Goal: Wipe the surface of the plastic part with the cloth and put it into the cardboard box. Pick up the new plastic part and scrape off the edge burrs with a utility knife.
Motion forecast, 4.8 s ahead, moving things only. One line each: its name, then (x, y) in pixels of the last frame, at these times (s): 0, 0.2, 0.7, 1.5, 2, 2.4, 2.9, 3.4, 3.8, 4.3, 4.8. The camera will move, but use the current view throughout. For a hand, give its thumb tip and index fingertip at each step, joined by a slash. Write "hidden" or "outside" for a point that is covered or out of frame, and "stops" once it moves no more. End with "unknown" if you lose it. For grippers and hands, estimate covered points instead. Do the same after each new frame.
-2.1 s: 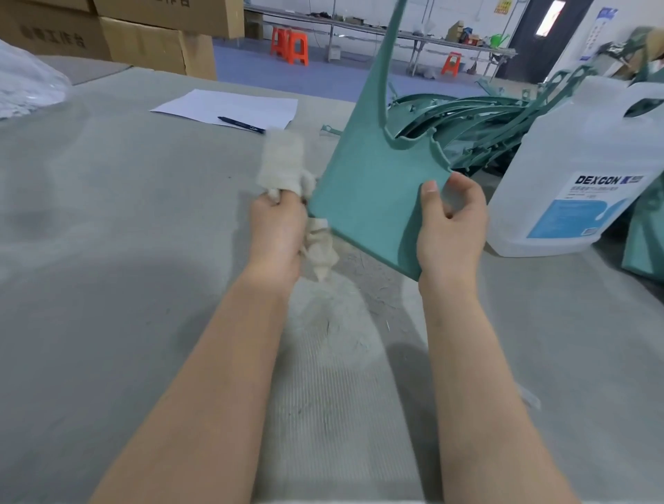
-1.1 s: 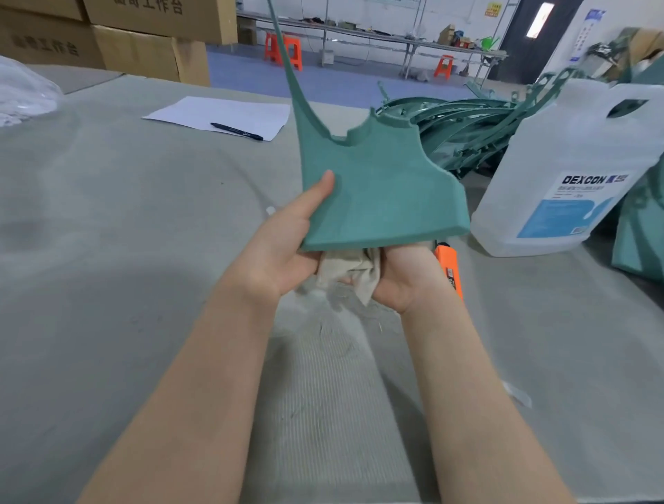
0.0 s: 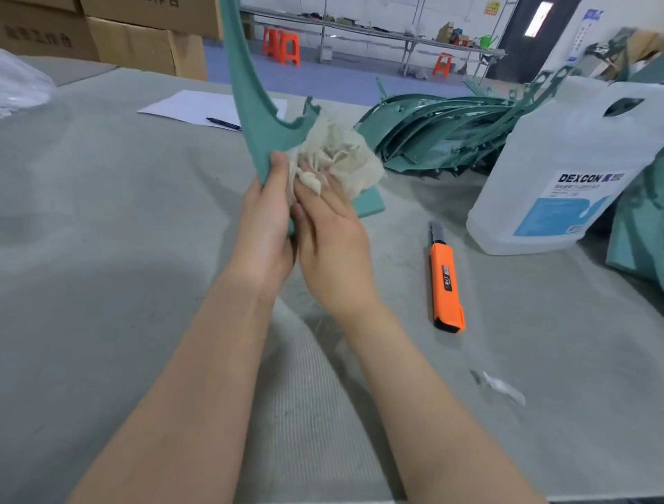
green curved plastic part: (278, 140) (325, 176) (345, 177) (161, 131) hidden hidden hidden hidden hidden hidden hidden
off-white cloth rag: (337, 158) (393, 184) (373, 256) (370, 163) (348, 182) (332, 197) (313, 213) stops
green curved plastic part: hidden hidden hidden hidden hidden hidden hidden (426, 144) (426, 144) (426, 145) (407, 140)
left hand: (282, 152)/(311, 154) (295, 152)/(317, 153) (319, 165)/(335, 164) (180, 152)/(167, 124) unknown
right hand: (300, 205)/(295, 171) (393, 198)/(372, 211) (417, 179)/(406, 213) (360, 176)/(375, 154) outside unknown

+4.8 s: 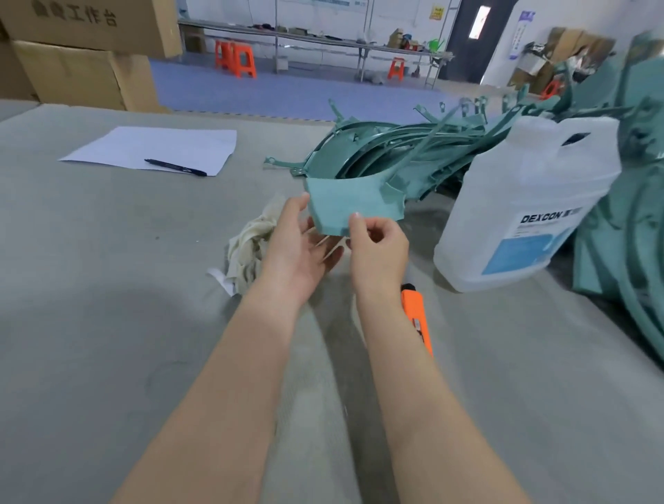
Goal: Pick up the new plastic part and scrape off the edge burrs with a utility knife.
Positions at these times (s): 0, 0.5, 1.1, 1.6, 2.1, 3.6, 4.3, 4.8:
green curved plastic part: (358, 201) (215, 256) (209, 257) (223, 259) (252, 275) (240, 289) (238, 282) (234, 287)
orange utility knife: (416, 317) (416, 317) (386, 280) (400, 295) (395, 302) (303, 347) (299, 316) (275, 329)
left hand: (315, 197)/(337, 208) (231, 248)/(237, 243) (233, 256)/(235, 254) (221, 258)/(228, 262) (226, 276)/(241, 271) (219, 299)/(233, 283) (218, 295)/(231, 285) (221, 294)/(235, 277)
right hand: (355, 215)/(353, 225) (384, 272)/(399, 263) (393, 256)/(376, 270) (418, 247)/(436, 231) (404, 262)/(402, 246) (287, 288)/(262, 269) (278, 288)/(283, 305) (257, 292)/(263, 326)

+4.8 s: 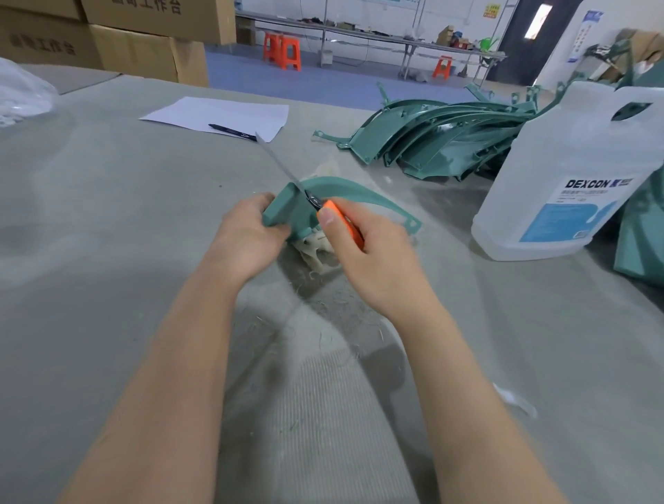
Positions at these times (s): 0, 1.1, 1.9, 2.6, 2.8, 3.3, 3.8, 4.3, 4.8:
orange utility knife: (342, 223) (357, 228) (433, 287) (403, 277) (402, 277) (378, 277) (348, 281) (363, 281) (360, 281)
right hand: (321, 209)/(325, 235) (338, 209)/(331, 219) (411, 209)/(410, 223) (402, 224)/(385, 247) (401, 227)/(381, 249) (367, 219)/(360, 246) (322, 212)/(323, 250) (348, 216)/(343, 250) (349, 215)/(339, 248)

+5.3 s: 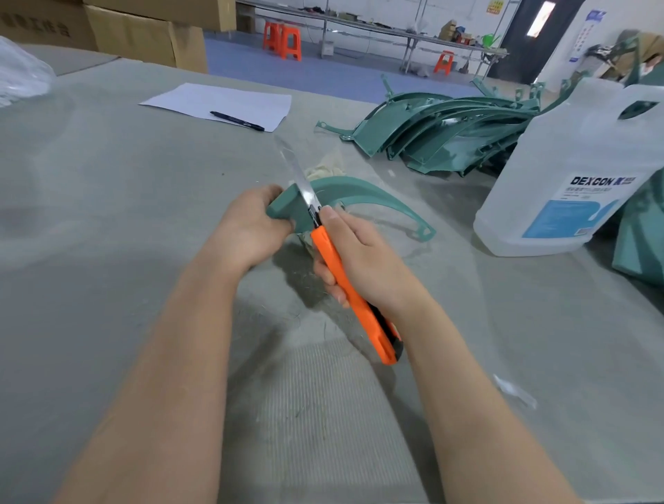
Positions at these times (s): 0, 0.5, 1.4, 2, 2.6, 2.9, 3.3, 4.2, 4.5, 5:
green curved plastic part: (302, 203) (315, 201) (307, 204) (324, 196) (316, 202) (328, 198) (323, 200) (317, 202) stops
orange utility knife: (343, 275) (373, 269) (353, 278) (352, 288) (364, 278) (341, 292) (433, 281) (449, 292) stops
right hand: (319, 207)/(323, 249) (357, 201)/(359, 240) (331, 209)/(335, 250) (316, 217)/(321, 256) (345, 205)/(344, 244) (308, 218)/(310, 257) (434, 221)/(419, 247) (439, 241)/(435, 265) (438, 244)/(434, 273) (438, 240)/(432, 266)

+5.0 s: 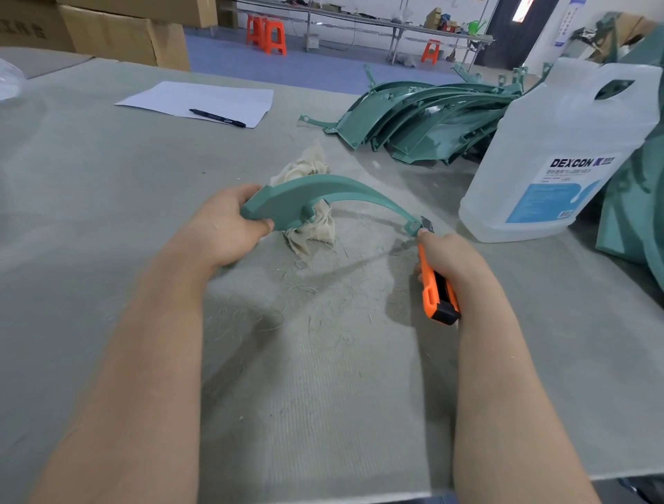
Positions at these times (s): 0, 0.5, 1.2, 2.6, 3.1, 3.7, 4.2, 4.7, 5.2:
orange utility knife: (433, 279) (426, 275) (418, 275) (389, 271) (371, 271) (349, 280) (372, 271) (359, 276) (359, 273)
right hand: (422, 230)/(417, 256) (407, 223)/(400, 252) (401, 218)/(397, 247) (379, 209)/(381, 236) (351, 201)/(353, 232) (317, 202)/(325, 232) (350, 196)/(356, 227) (329, 202)/(338, 232) (330, 201)/(337, 232)

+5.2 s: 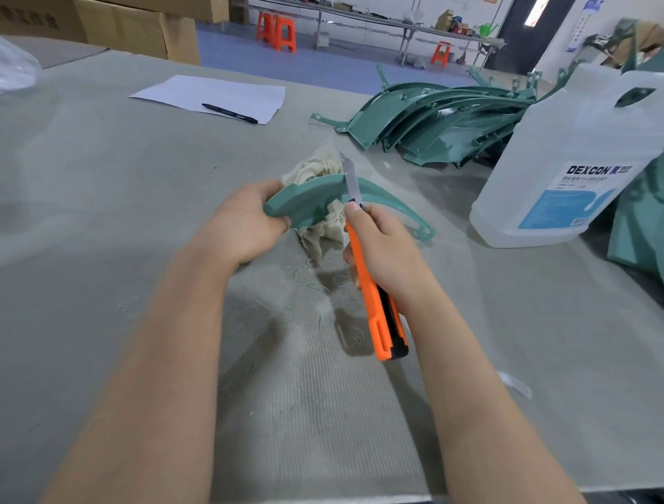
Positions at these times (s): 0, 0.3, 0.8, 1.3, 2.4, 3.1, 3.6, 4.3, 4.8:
orange utility knife: (371, 273) (373, 274) (386, 271) (351, 288) (369, 280) (373, 278) (343, 295) (382, 283) (380, 284)
left hand: (284, 219)/(294, 214) (283, 218)/(290, 215) (284, 220)/(291, 217) (291, 218)/(302, 206) (284, 219)/(295, 212) (284, 220)/(291, 215) (290, 215)/(300, 200) (284, 218)/(291, 215) (284, 219)/(291, 214)
right hand: (345, 200)/(351, 231) (346, 201)/(351, 231) (362, 193)/(360, 226) (308, 217)/(325, 246) (338, 205)/(347, 235) (337, 200)/(351, 234) (297, 226)/(316, 253) (350, 206)/(354, 236) (349, 208)/(351, 236)

